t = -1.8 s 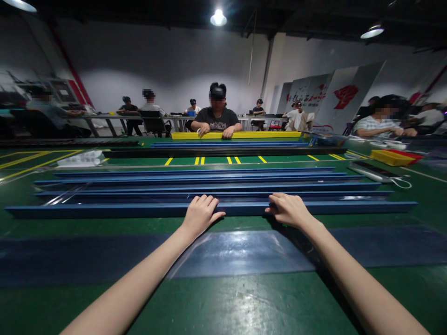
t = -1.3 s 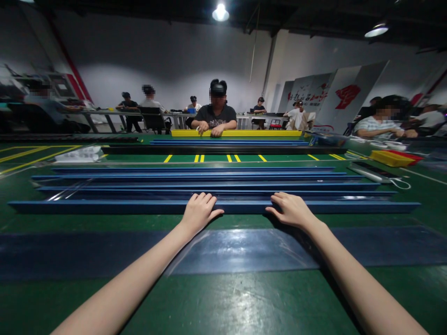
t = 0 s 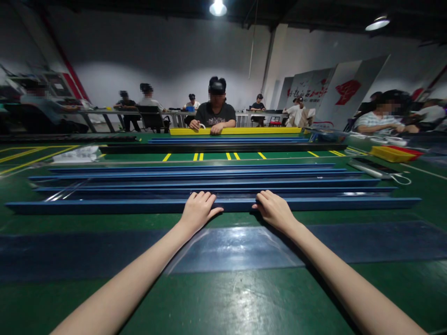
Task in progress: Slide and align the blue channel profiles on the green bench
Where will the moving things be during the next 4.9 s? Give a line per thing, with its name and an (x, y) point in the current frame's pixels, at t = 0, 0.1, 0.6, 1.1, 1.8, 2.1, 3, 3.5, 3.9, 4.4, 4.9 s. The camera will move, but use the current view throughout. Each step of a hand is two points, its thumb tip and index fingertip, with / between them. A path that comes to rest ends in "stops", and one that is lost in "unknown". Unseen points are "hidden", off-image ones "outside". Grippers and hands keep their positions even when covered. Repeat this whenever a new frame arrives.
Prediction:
long blue channel profile: (213, 203) (213, 203) (226, 203) (226, 202) (226, 202) (225, 202) (226, 203) (233, 202) (249, 203) stops
right hand: (254, 204)/(258, 205) (254, 204)/(258, 205) (266, 203)/(269, 204) (267, 204)/(268, 204) (267, 204)/(268, 204) (267, 204)/(268, 204) (255, 205)/(262, 204) (258, 203)/(262, 203) (273, 203)/(275, 203) (254, 208)/(260, 205) (254, 201)/(259, 203)

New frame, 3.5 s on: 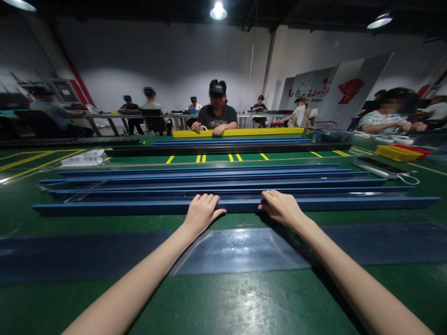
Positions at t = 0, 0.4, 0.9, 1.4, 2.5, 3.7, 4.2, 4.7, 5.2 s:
long blue channel profile: (236, 204) (252, 204) (252, 204) (251, 204) (261, 203) stops
right hand: (262, 204)/(266, 204) (276, 205)/(279, 204) (257, 209)/(264, 206) (258, 203)/(263, 204) (261, 207)/(267, 206) (261, 207)/(267, 206) (262, 207)/(266, 206) (262, 207)/(266, 206) (259, 204)/(261, 206)

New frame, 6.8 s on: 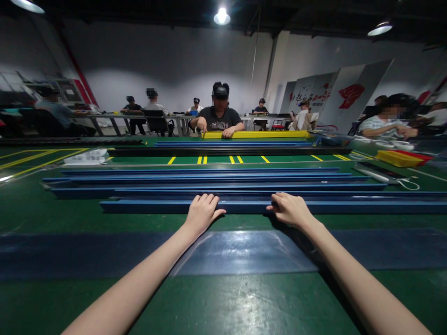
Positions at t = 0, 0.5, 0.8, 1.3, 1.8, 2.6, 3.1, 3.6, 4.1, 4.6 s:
long blue channel profile: (293, 206) (295, 204) (294, 204) (294, 204) (294, 204) (297, 205) (316, 205) stops
right hand: (269, 205)/(274, 205) (271, 206)/(275, 207) (270, 206)/(275, 207) (271, 206)/(275, 207) (270, 207)/(273, 208) (259, 205)/(263, 206) (280, 205)/(283, 206) (265, 208)/(271, 206) (263, 209)/(267, 206) (257, 206)/(259, 206)

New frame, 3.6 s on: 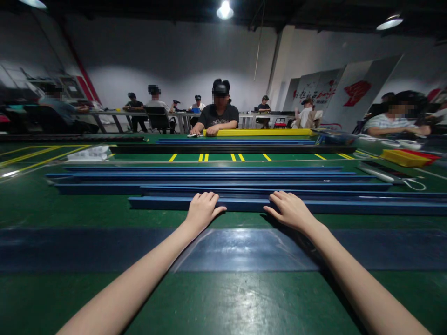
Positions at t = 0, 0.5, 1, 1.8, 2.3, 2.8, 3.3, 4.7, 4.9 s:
long blue channel profile: (318, 204) (317, 204) (318, 204) (334, 204) (337, 204) (346, 206) stops
right hand: (266, 207)/(272, 204) (263, 208)/(268, 204) (258, 204)/(260, 204) (277, 202)/(280, 204) (256, 205)/(261, 203) (271, 205)/(276, 204) stops

